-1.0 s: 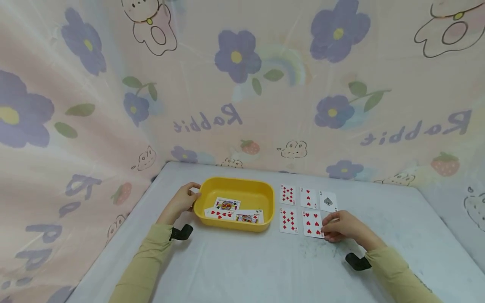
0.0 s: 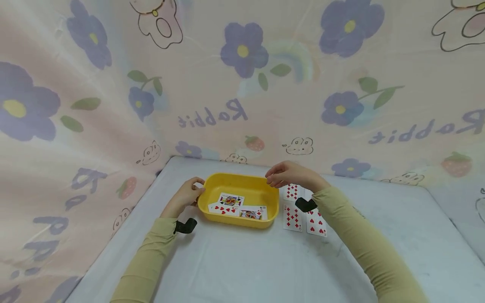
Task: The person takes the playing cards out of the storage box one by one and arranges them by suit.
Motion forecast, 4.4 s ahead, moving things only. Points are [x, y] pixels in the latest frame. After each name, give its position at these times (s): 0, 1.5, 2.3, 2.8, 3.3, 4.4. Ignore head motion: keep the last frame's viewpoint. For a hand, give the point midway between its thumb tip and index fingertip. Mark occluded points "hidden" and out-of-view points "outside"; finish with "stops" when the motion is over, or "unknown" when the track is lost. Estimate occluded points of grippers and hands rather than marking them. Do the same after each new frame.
ten of hearts card: [224, 210] [224, 210] [225, 209] [232, 202] [244, 199] [278, 185]
right hand: [269, 181] [230, 202] [230, 206] [240, 198] [253, 197] [289, 190]

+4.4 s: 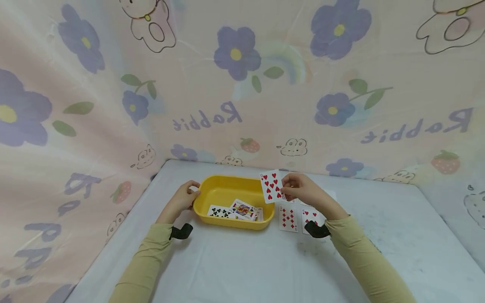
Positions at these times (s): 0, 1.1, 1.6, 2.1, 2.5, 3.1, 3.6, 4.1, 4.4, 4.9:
ten of hearts card: [273, 186] [327, 226] [321, 251] [317, 254] [317, 254] [319, 253] [316, 256] stops
right hand: [284, 190] [339, 233] [332, 257] [328, 259] [329, 259] [331, 258] [309, 218] [260, 188] [246, 191] [243, 197]

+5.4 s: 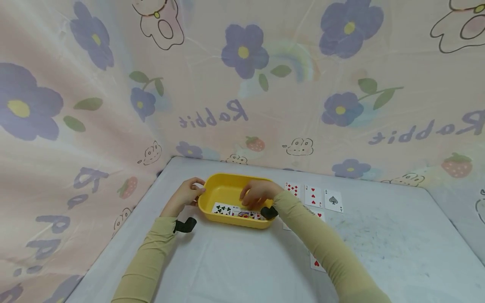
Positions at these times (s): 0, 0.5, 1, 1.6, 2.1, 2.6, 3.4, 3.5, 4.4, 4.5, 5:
jack of spades card: [247, 213] [245, 211] [245, 207] [259, 189] [296, 192] [333, 214] [343, 227] stops
right hand: [244, 203] [244, 206] [249, 201] [267, 185] [308, 189] [345, 213] [355, 229] [355, 229] [300, 189] [286, 186] [251, 190]

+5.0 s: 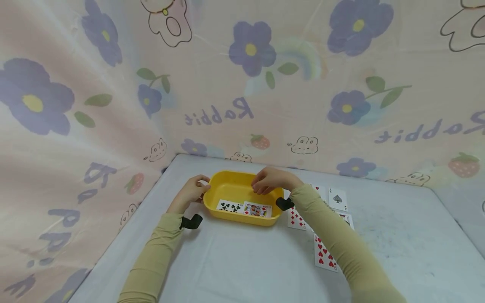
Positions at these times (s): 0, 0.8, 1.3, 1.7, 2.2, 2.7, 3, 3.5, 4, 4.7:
queen of diamonds card: [258, 210] [258, 212] [257, 208] [260, 197] [283, 193] [300, 221] [302, 237] [301, 246] stops
right hand: [255, 188] [254, 202] [258, 204] [266, 192] [293, 189] [312, 222] [315, 237] [311, 249] [309, 231] [253, 197]

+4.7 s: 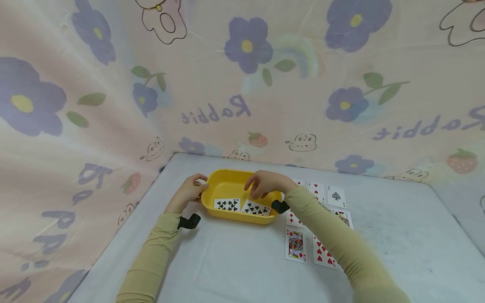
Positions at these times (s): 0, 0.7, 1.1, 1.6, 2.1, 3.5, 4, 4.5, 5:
nine of clubs card: [257, 209] [255, 211] [255, 210] [261, 190] [323, 193] [361, 200] [362, 201] [357, 201] [357, 201]
right hand: [250, 195] [251, 205] [253, 205] [266, 183] [330, 185] [372, 202] [375, 201] [372, 187] [278, 168]

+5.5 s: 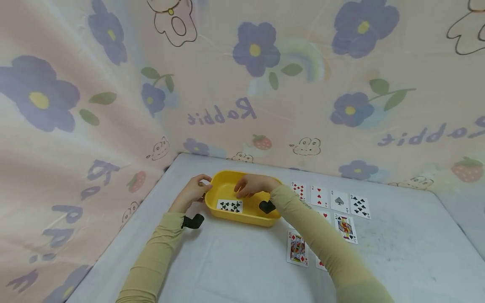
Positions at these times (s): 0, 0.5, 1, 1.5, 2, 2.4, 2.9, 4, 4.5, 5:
ten of clubs card: [230, 206] [231, 208] [233, 205] [232, 205] [237, 207] [245, 205] [271, 188] [377, 234] [372, 233] hidden
right hand: [237, 196] [234, 203] [235, 201] [231, 202] [233, 203] [244, 195] [278, 175] [387, 224] [383, 224] unknown

